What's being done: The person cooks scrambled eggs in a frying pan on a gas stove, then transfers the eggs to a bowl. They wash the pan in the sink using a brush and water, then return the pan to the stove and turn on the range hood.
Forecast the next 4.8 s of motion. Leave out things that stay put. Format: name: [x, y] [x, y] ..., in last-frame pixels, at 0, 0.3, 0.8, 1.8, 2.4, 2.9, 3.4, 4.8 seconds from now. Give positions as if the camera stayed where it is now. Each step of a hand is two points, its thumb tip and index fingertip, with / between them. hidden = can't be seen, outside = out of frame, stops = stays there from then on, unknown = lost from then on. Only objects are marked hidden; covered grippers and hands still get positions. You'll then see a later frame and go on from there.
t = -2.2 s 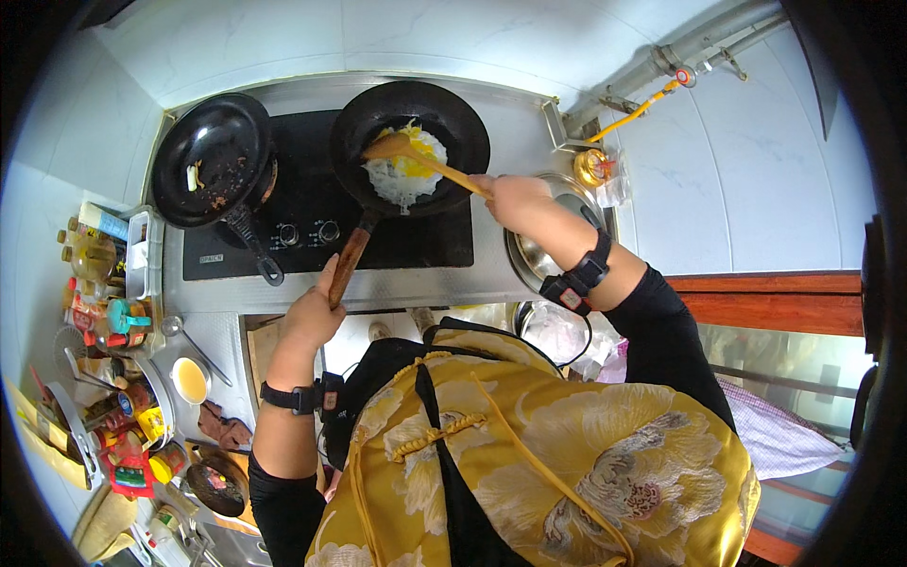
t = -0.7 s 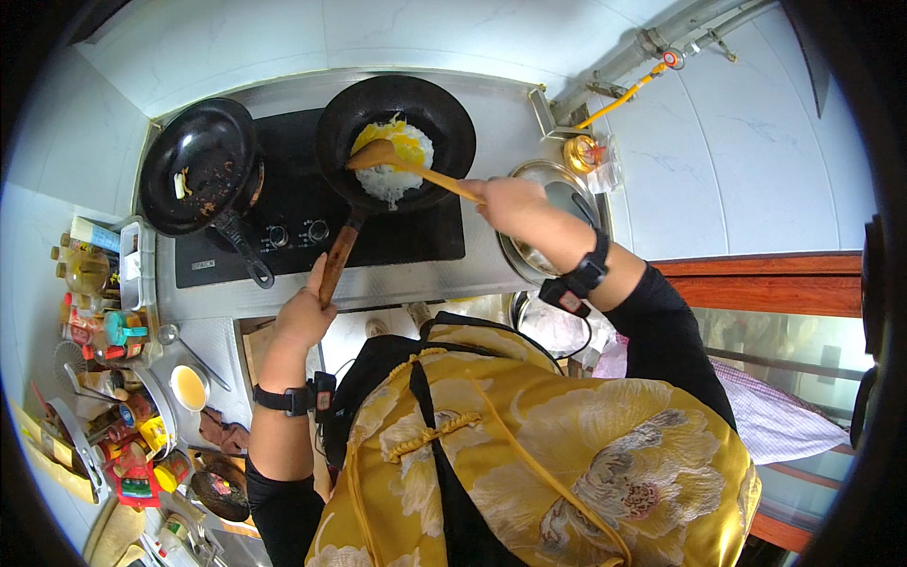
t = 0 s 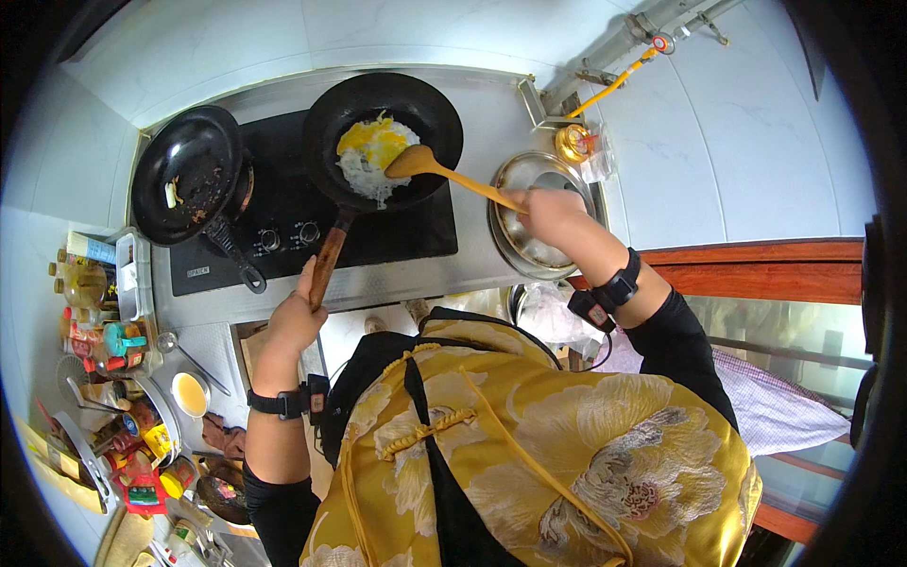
wooden spatula: [453, 176] [441, 169] [430, 162] [453, 156] [480, 156] [469, 163] [460, 155] [412, 151]
right hand: [527, 217]/[506, 196] [510, 209]/[490, 185] [496, 202]/[479, 177] [519, 198]/[500, 173] [556, 190]/[533, 168] [541, 197]/[520, 175] [534, 192]/[513, 170] [472, 195]/[459, 171]

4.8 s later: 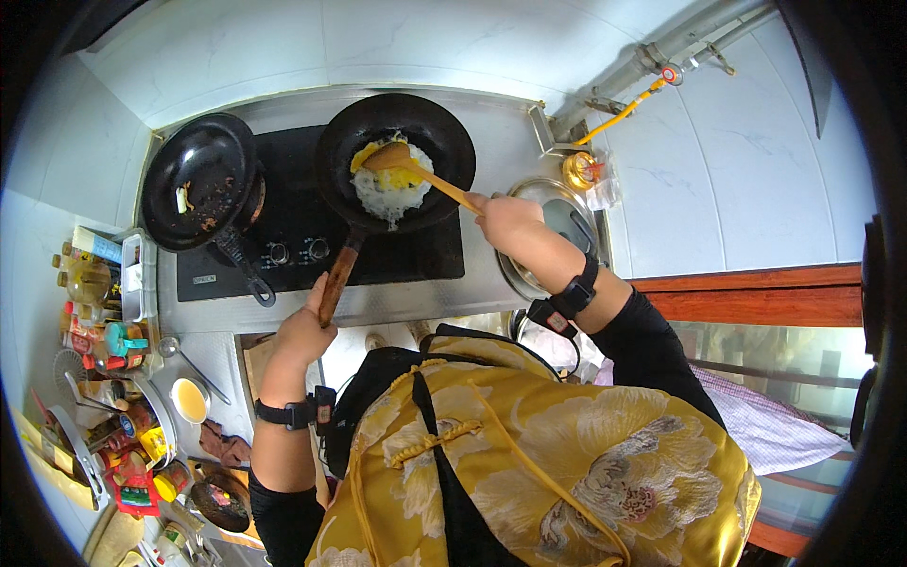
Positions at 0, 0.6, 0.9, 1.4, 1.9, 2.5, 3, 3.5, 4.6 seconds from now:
wooden spatula: [425, 174] [421, 172] [443, 173] [429, 174] [437, 185] [426, 170] [426, 170] [422, 179] [489, 201]
right hand: [482, 221]/[469, 196] [477, 214]/[465, 191] [501, 220]/[490, 198] [489, 218]/[478, 195] [492, 233]/[483, 211] [472, 221]/[467, 200] [475, 222]/[468, 201] [476, 227]/[468, 204] [558, 228]/[545, 212]

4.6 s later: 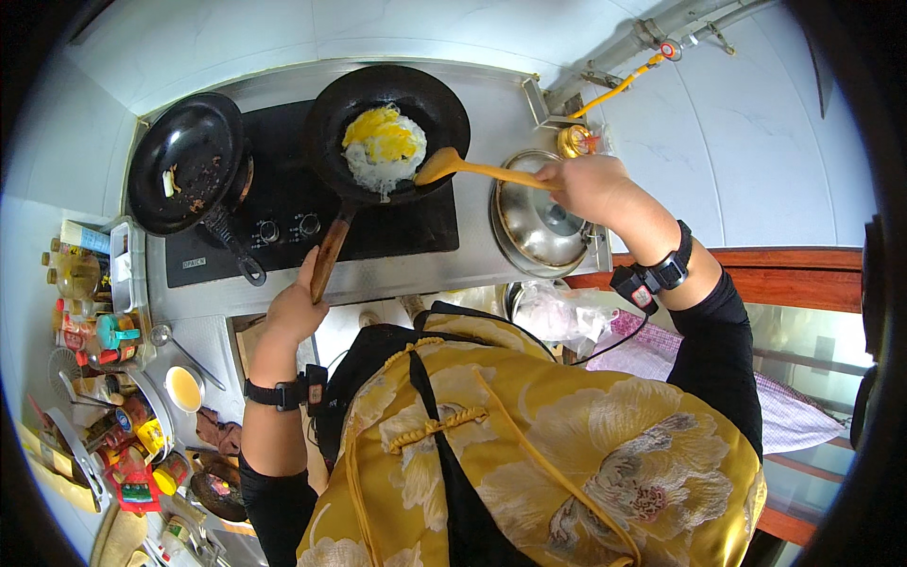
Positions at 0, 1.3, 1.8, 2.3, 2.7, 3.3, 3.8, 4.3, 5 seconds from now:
wooden spatula: [485, 170] [474, 171] [466, 175] [457, 179] [478, 181] [470, 165] [459, 170] [461, 163] [459, 152]
right hand: [556, 198]/[543, 182] [544, 193]/[531, 179] [538, 192]/[521, 182] [528, 201]/[514, 197] [544, 199]/[528, 185] [530, 178]/[517, 166] [533, 177]/[520, 163] [530, 153]/[512, 144] [518, 137]/[501, 133]

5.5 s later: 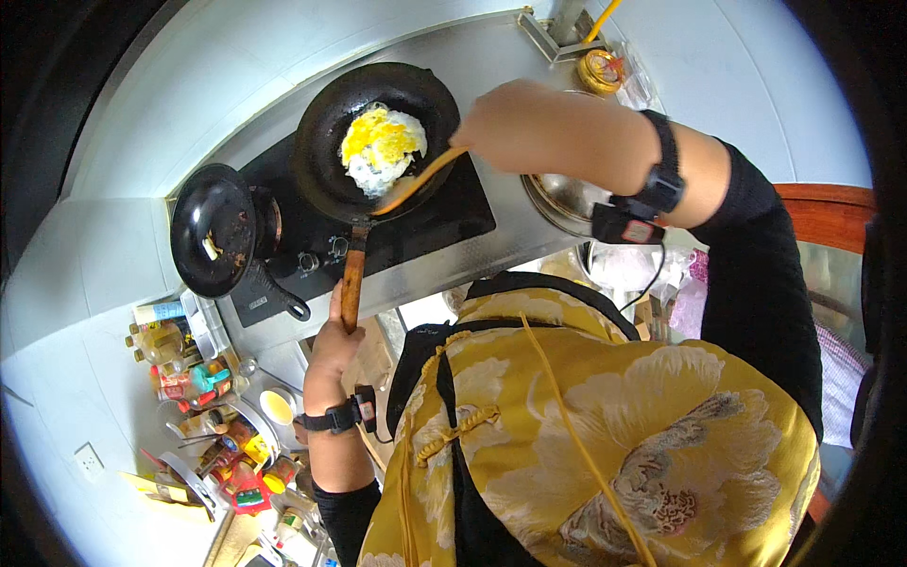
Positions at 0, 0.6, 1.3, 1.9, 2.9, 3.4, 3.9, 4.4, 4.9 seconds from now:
wooden spatula: [428, 173] [446, 149] [446, 108] [395, 112] [382, 161] [423, 122] [464, 106] [467, 120] [425, 117]
left hand: [359, 331]/[338, 281] [364, 325]/[342, 273] [366, 323]/[343, 271] [366, 324]/[343, 272] [371, 323]/[346, 271] [368, 291]/[369, 271] [364, 235]/[341, 232] [363, 244]/[365, 241] [356, 239]/[340, 232]
right hand: [495, 144]/[494, 141] [503, 130]/[499, 126] [501, 89]/[489, 82] [458, 93]/[450, 83] [465, 144]/[445, 128] [515, 139]/[504, 115] [557, 157]/[560, 130] [557, 175]/[562, 149] [526, 162]/[510, 142]

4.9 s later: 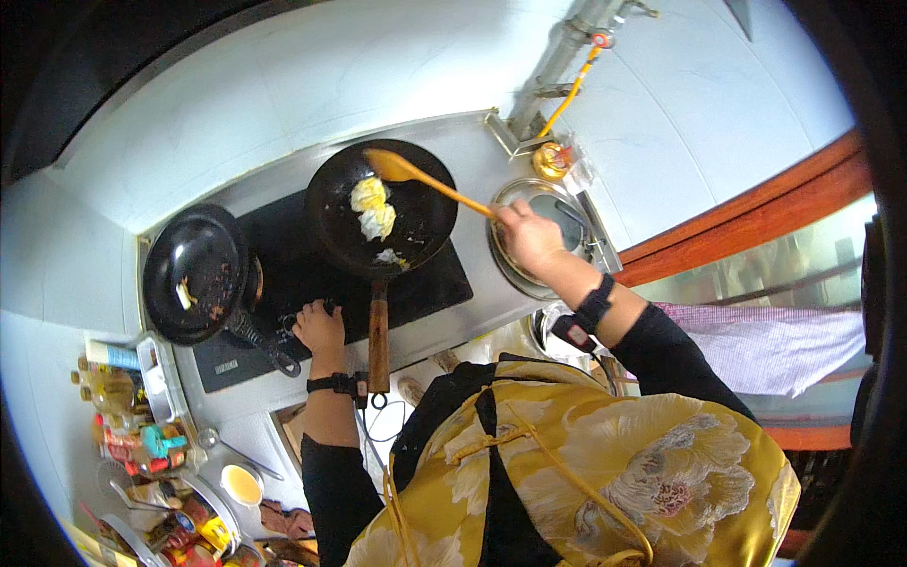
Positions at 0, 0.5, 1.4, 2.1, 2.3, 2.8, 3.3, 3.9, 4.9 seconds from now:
wooden spatula: [435, 184] [418, 218] [433, 225] [433, 225] [433, 225] [421, 217] [421, 210] [424, 225] [413, 236]
left hand: [337, 309]/[320, 301] [322, 335]/[323, 339] [289, 440]/[281, 427] [297, 414]/[283, 410] [303, 415]/[288, 412] [344, 381]/[319, 379] [386, 358]/[364, 326] [373, 354]/[351, 317] [369, 357]/[351, 319]
right hand: [509, 227]/[496, 212] [469, 250]/[448, 234] [566, 65]/[579, 58] [557, 47]/[558, 41] [586, 38]/[574, 36] [463, 229]/[458, 208] [497, 239]/[470, 226] [481, 238]/[469, 232] [486, 248]/[474, 244]

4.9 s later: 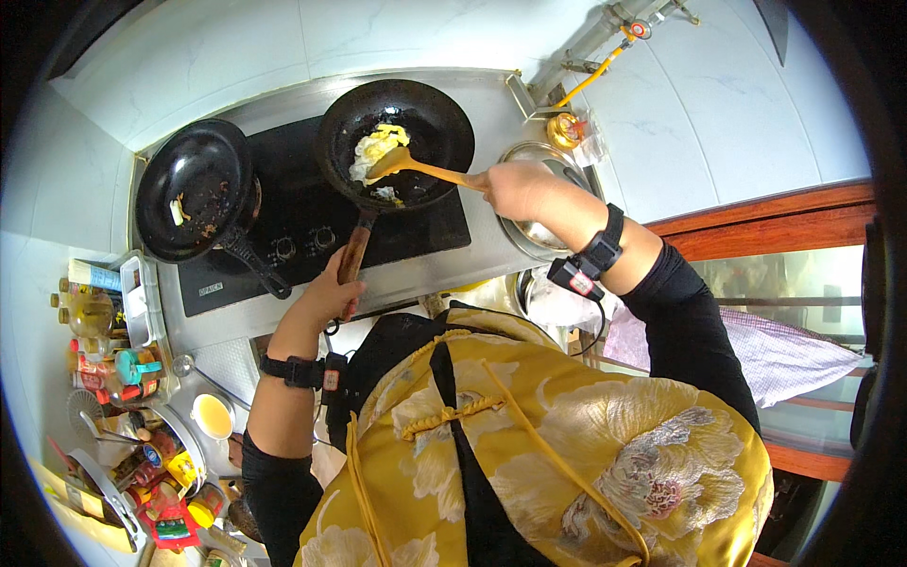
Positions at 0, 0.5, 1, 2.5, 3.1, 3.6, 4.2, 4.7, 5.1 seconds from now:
wooden spatula: [428, 169] [427, 165] [451, 175] [437, 142] [427, 153] [443, 152] [430, 119] [419, 99] [419, 103]
left hand: [363, 287]/[348, 247] [363, 287]/[348, 247] [362, 288]/[346, 249] [360, 289]/[346, 251] [358, 289]/[346, 251] [359, 289]/[346, 252] [351, 290]/[342, 266] [342, 300]/[338, 284] [341, 305]/[338, 289]
right hand: [498, 193]/[485, 189] [499, 178]/[481, 178] [513, 186]/[495, 181] [490, 171]/[478, 166] [489, 179]/[472, 172] [498, 170]/[478, 152] [437, 85]/[437, 101] [430, 63]/[425, 80] [431, 63]/[426, 81]

